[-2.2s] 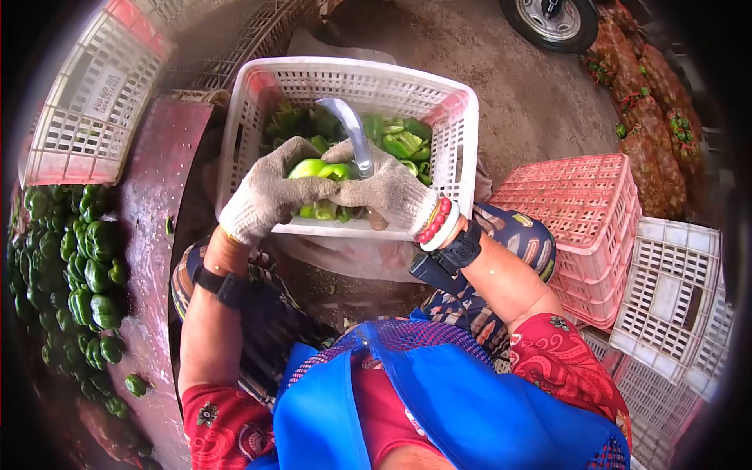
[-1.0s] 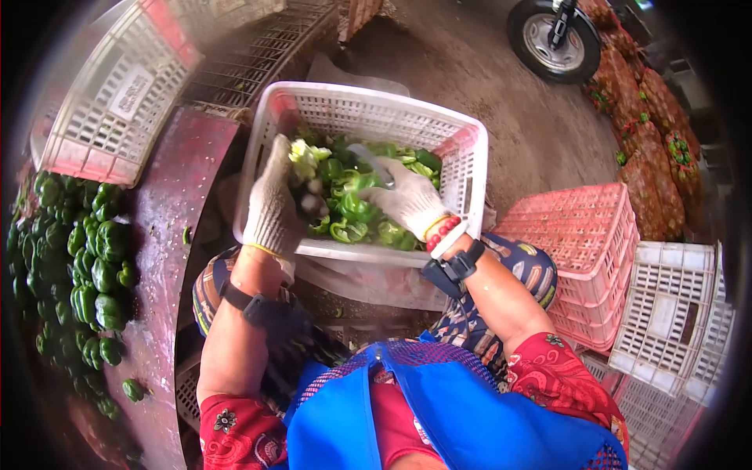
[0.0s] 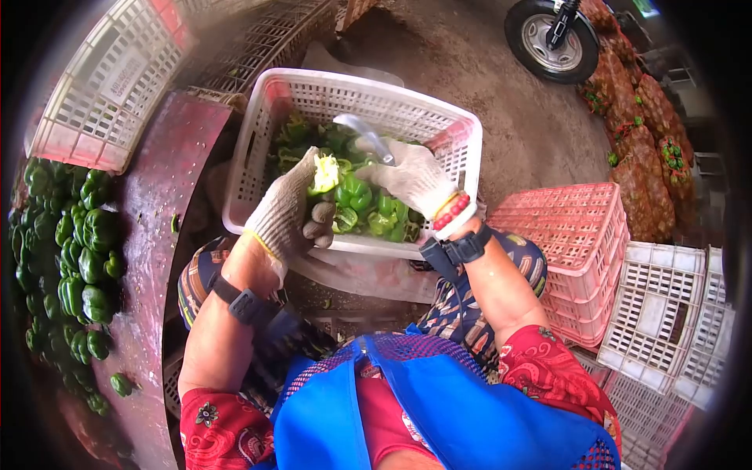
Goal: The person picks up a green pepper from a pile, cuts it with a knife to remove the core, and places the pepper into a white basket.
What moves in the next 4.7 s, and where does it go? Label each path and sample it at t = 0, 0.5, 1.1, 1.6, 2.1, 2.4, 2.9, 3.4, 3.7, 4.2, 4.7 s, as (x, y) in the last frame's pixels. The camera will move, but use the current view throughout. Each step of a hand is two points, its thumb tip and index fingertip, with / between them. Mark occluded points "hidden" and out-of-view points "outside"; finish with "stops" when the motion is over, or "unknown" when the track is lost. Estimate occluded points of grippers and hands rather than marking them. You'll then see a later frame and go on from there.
curved knife: (376, 143) (377, 141) (377, 166) (391, 155) (354, 198) (377, 148) (377, 129) (354, 166) (349, 175) (360, 173) (375, 145)
green bell pepper: (324, 173) (351, 163) (292, 232) hidden hidden hidden hidden hidden hidden hidden hidden
green bell pepper: (98, 303) (98, 303) (98, 303) (95, 302) (126, 261) (340, 182) (309, 172) (321, 167) (330, 173) (319, 165) (341, 155)
left hand: (310, 147)/(331, 180) (354, 155)/(341, 183) (300, 251)/(279, 245) (91, 289)/(80, 304) (121, 285)/(97, 255) (351, 229)/(306, 138) (301, 176)/(319, 160) (324, 167)/(322, 159) (343, 184)/(304, 166) (320, 174)/(313, 144) (332, 169)/(340, 166)
right hand: (358, 179)/(361, 156) (356, 161)/(348, 168) (362, 185)/(361, 190) (377, 144)/(372, 151) (330, 178)/(313, 202) (382, 161)/(340, 154) (357, 175)/(353, 152) (360, 194)/(369, 131) (373, 204)/(376, 138) (351, 180)/(343, 205) (342, 182)/(362, 134)

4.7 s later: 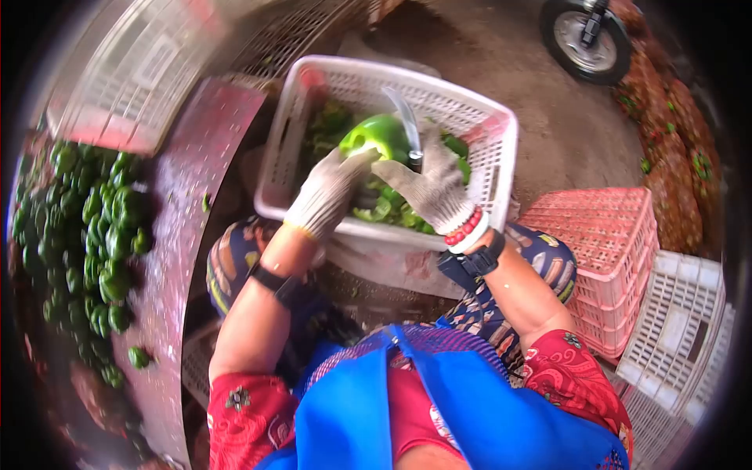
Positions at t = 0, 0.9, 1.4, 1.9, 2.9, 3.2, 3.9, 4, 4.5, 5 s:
curved knife: (410, 132) (442, 134) (429, 137) (409, 178) (392, 133) (365, 154) (380, 175) (382, 184) (395, 133) (395, 134)
green bell pepper: (376, 141) (383, 144) (382, 160) (365, 195) hidden hidden hidden hidden hidden hidden
small green bell pepper: (139, 357) (139, 357) (139, 357) (134, 355) (367, 150) (343, 160) (357, 149) (340, 144) (363, 148) (368, 156)
left hand: (366, 154)/(374, 152) (369, 145)/(375, 142) (235, 196)/(229, 186) (135, 341)/(135, 347) (365, 175)/(380, 170) (342, 165)/(349, 159) (370, 157)/(344, 142) (347, 152)/(336, 142) (365, 161)/(354, 156) (377, 170)/(352, 163)
right hand: (376, 167)/(398, 121) (419, 137)/(398, 161) (415, 137)/(406, 161) (402, 148)/(390, 159) (373, 180)/(376, 131) (360, 188)/(359, 135) (396, 206)/(396, 184) (386, 208)/(391, 202) (376, 160)/(382, 131) (380, 169)/(372, 141)

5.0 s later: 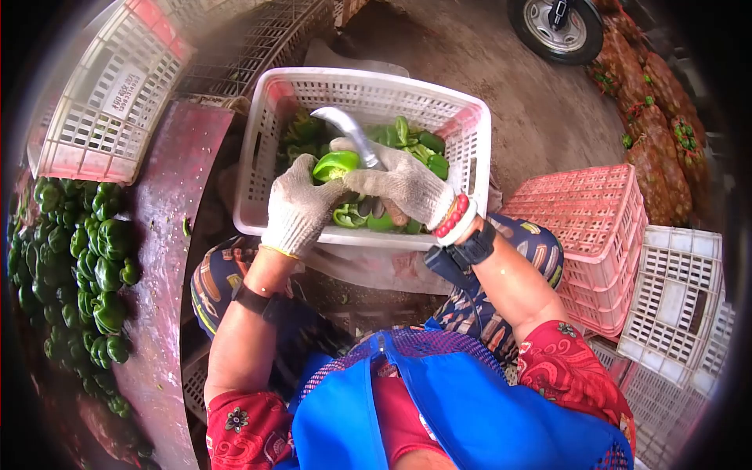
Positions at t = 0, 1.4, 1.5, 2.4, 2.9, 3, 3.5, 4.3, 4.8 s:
curved knife: (360, 141) (367, 180) (361, 173) (362, 157) (358, 155) (350, 155) (371, 133) (391, 145) (403, 123)
small green bell pepper: (336, 166) (326, 166) (331, 129) hidden hidden hidden hidden hidden hidden
large green bell pepper: (114, 239) (114, 239) (114, 239) (117, 214) (142, 193) (150, 184) (341, 169) (333, 159) (359, 149)
left hand: (347, 178)/(323, 173) (353, 175)/(336, 168) (339, 154)/(319, 147) (123, 212)/(104, 216) (155, 205)/(132, 199) (157, 199)/(141, 186) (325, 194)/(324, 143) (340, 189)/(326, 132) (370, 178)/(354, 131)
right hand: (347, 179)/(338, 150) (353, 158)/(332, 174) (344, 174)/(340, 202) (359, 155)/(343, 169) (342, 181)/(337, 191) (333, 198)/(339, 205) (356, 162)/(336, 159) (380, 153)/(358, 160) (374, 145)/(385, 136)

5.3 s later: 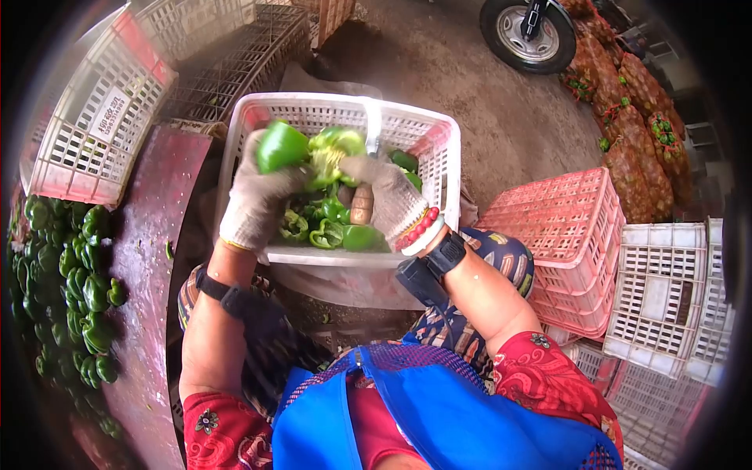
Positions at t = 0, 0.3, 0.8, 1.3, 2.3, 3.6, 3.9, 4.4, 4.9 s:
curved knife: (371, 141) (380, 121) (350, 138) (343, 140) (358, 153) (330, 154) (367, 143) (335, 143) (349, 146)
large green bell pepper: (315, 153) (352, 144) (328, 160) (307, 175) (327, 180) (320, 167) (343, 161) (328, 166) (313, 178)
left hand: (309, 166)/(293, 135) (264, 142)/(271, 131) (306, 150)/(324, 156) (316, 199)/(313, 156) (321, 187)/(317, 168) (320, 173)/(310, 178) (284, 172)/(263, 143) (323, 198)/(319, 205) (328, 190)/(319, 174)
right hand: (347, 154)/(333, 154) (375, 143)/(348, 139) (320, 188)/(343, 135) (336, 170)/(327, 151) (337, 167)/(329, 167) (326, 183)/(331, 158) (343, 144)/(342, 150) (314, 174)/(334, 152) (329, 162)/(324, 172)

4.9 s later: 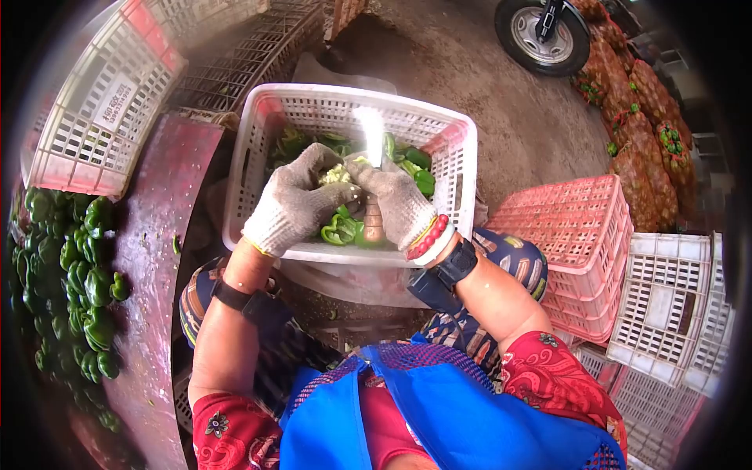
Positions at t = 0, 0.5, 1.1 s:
curved knife: (374, 143) (379, 154) (350, 171)
large green bell pepper: (338, 176) (223, 189) hidden
left hand: (351, 189)/(341, 171) (201, 169)/(225, 182) (134, 271)/(119, 267)
right hand: (353, 159)/(346, 169) (365, 167)/(367, 158) (340, 181)/(341, 186)

